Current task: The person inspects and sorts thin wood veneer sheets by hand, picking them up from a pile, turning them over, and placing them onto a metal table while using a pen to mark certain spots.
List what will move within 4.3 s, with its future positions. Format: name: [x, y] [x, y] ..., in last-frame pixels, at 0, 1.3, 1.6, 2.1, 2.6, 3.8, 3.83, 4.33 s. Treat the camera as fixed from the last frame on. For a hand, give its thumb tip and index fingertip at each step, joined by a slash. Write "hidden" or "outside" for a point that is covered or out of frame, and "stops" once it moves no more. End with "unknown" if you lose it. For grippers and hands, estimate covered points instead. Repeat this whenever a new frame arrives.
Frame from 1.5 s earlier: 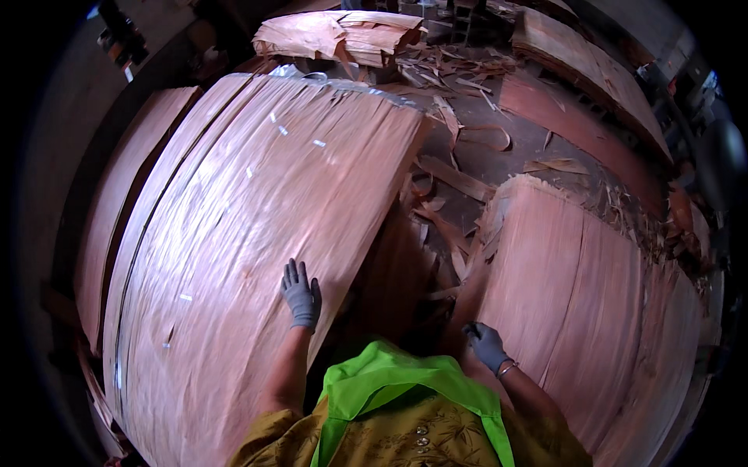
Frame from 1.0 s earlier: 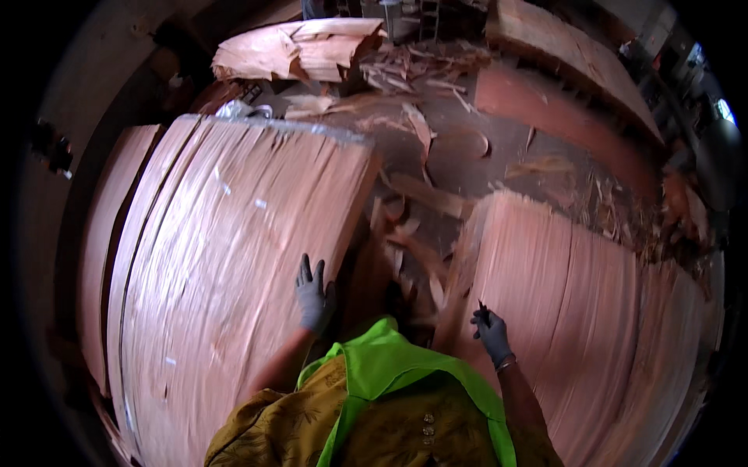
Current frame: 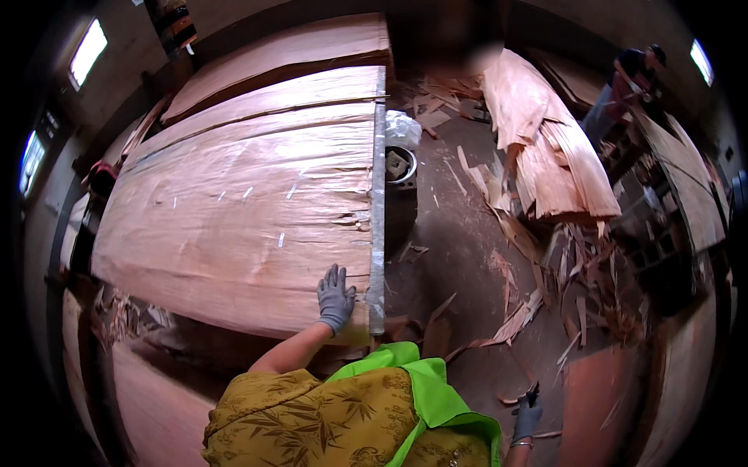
small black pen-like tool: [533, 395] [386, 106] [378, 111] [376, 107] [382, 119] [360, 120] [361, 120] [366, 119]
wide veneer sheet with tape patches: [245, 222] [245, 222] [235, 215] [238, 206] [242, 222] stops
left hand: [353, 290]/[343, 269] [376, 299]/[379, 287] [367, 299]/[371, 288] [355, 290]/[359, 283] [376, 343]/[376, 358] [348, 352]/[349, 367] [349, 353]/[350, 368] [351, 361]/[343, 377]
right hand: [523, 395]/[525, 394] [389, 114]/[386, 103] [380, 111]/[378, 106] [377, 112]/[378, 114] [372, 126]/[368, 129] [366, 122]/[365, 121] stops

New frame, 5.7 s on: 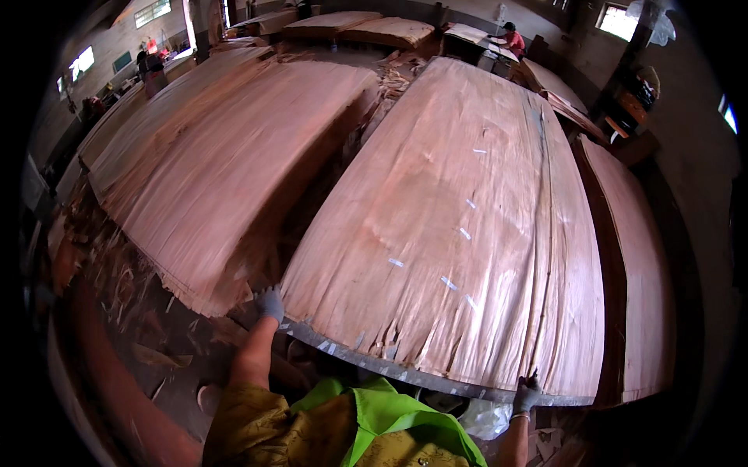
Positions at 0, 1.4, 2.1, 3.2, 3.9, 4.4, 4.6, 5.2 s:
small black pen-like tool: [533, 378] [516, 419] [527, 431] [446, 368] [399, 335] [392, 320] [345, 292] [344, 242]
long thin bamboo stick: [549, 222] [570, 296] [574, 322] [535, 207] stops
left hand: [275, 295]/[275, 285] [390, 363]/[396, 342] [444, 387]/[455, 366] [276, 427]/[272, 418] [260, 360]/[256, 350] [276, 310]/[273, 299] [251, 309]/[252, 303] [238, 261]/[241, 251]
right hand: [523, 379]/[524, 381] [514, 416]/[516, 416] [525, 429]/[528, 428] [444, 367]/[446, 360] [401, 337]/[404, 325] [393, 325]/[393, 313] [351, 291]/[348, 279] [346, 240]/[350, 232]

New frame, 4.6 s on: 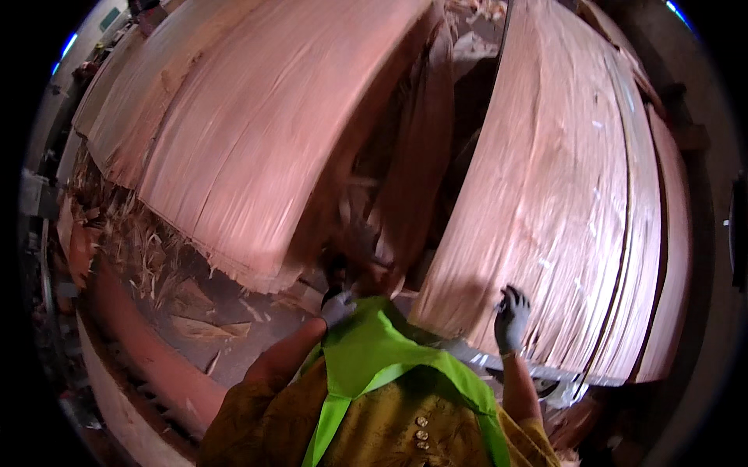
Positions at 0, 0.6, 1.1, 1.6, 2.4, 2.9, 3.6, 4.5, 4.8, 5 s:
small black pen-like tool: [503, 305] [496, 238] [402, 245] [418, 248] [442, 112] [478, 9] [618, 31] hidden hidden hidden
long narrow veneer sheet: [415, 163] [415, 163] [415, 163] [410, 181] [406, 111] [404, 76] [505, 40] [566, 15] [585, 10] [596, 7]
left hand: [356, 304]/[351, 292] [325, 239]/[323, 223] [310, 296]/[313, 282] [305, 305]/[309, 294] [315, 276]/[318, 258] [351, 161]/[349, 140] outside [453, 43]/[456, 55] [470, 24]/[488, 40] outside
right hand: [508, 303]/[507, 291] [499, 236]/[501, 225] [401, 245]/[405, 245] [415, 246]/[418, 247] [433, 114]/[427, 109] [463, 3]/outside [618, 15]/[617, 24] unknown

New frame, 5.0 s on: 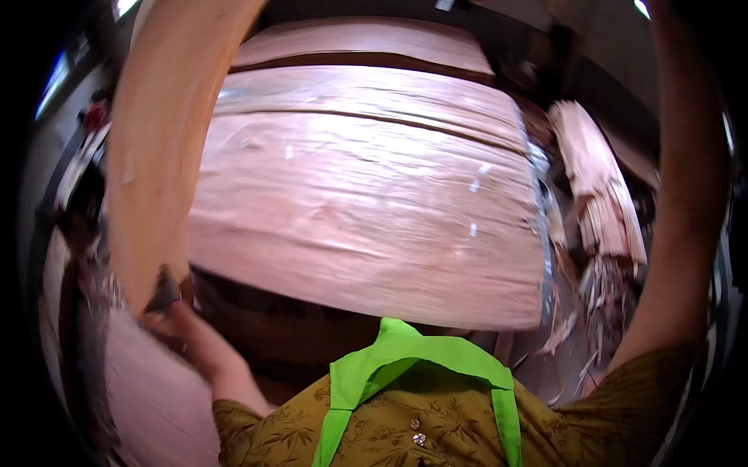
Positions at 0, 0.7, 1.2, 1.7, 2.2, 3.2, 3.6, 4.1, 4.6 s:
small black pen-like tool: hidden [562, 316] [547, 324] [577, 289] [575, 286] [539, 338] [501, 341] [600, 250] [590, 231]
long narrow veneer sheet: [158, 140] [411, 181] [345, 173] [326, 209] [314, 196] [394, 223] [400, 232] [409, 166] [394, 163]
left hand: [136, 282]/[144, 258] [281, 68]/[267, 58] [309, 210]/[308, 209] [181, 238]/[188, 233] [239, 78]/[227, 75] [287, 137]/[296, 131] [281, 132]/[286, 119] [329, 204]/[347, 218] [285, 123]/[291, 127]
right hand: outside [572, 304]/[568, 302] [557, 309]/[544, 311] [587, 272]/[583, 274] [583, 263]/[577, 266] [566, 325]/[555, 316] [509, 330]/[507, 335] [601, 234]/[603, 234] unknown

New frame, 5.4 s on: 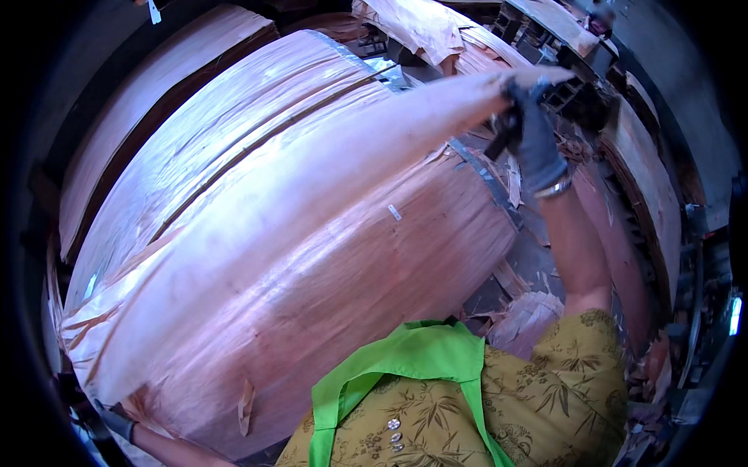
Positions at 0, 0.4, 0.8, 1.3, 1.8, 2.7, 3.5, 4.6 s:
small black pen-like tool: [508, 128] [484, 235] [476, 266] [475, 262] [469, 263] [531, 224] [619, 223] [424, 211]
long narrow veneer sheet: [280, 216] [299, 265] [328, 292] [369, 263] [422, 250] [457, 258] [464, 415] [318, 264]
left hand: [98, 392]/[99, 382] [161, 421]/[163, 416] [198, 400]/[192, 404] [357, 284]/[347, 254] [396, 292]/[381, 265] [259, 371]/[248, 365] outside [134, 319]/[134, 313]
right hand: [513, 88]/[507, 91] [477, 213]/[480, 222] [465, 255]/[469, 260] [462, 255]/[466, 262] [458, 252]/[459, 258] [528, 217]/[521, 232] [629, 207]/[620, 194] [417, 209]/[416, 206]

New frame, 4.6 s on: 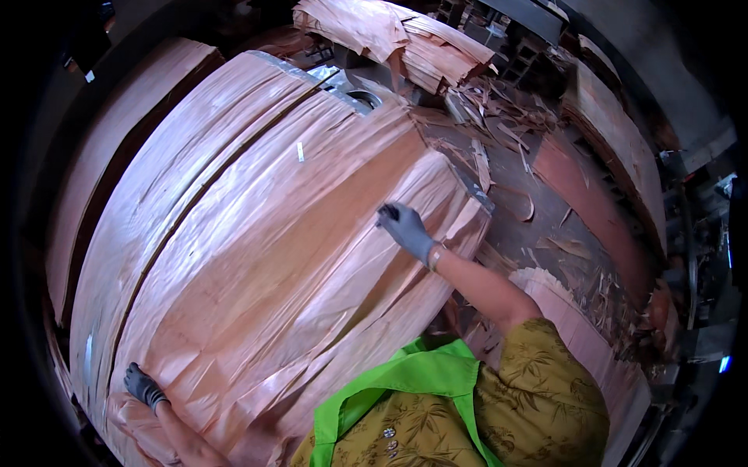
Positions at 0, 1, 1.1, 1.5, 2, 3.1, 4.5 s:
small black pen-like tool: [387, 214] [469, 232] [466, 231] [447, 225] [466, 223] [464, 224] hidden
long narrow veneer sheet: [292, 286] [345, 244] [348, 232] [344, 222] [360, 214] [356, 212] [380, 209]
left hand: [134, 371]/[133, 365] [266, 229]/[254, 223] [255, 231]/[248, 230] [229, 250]/[223, 249] [246, 237]/[242, 239] [306, 274]/[282, 263] [309, 269]/[285, 259]
right hand: [379, 213]/[378, 210] [462, 217]/[464, 220] [459, 217]/[461, 221] [435, 217]/[439, 223] [456, 212]/[458, 217] [454, 211]/[457, 216] [569, 262]/[572, 258]

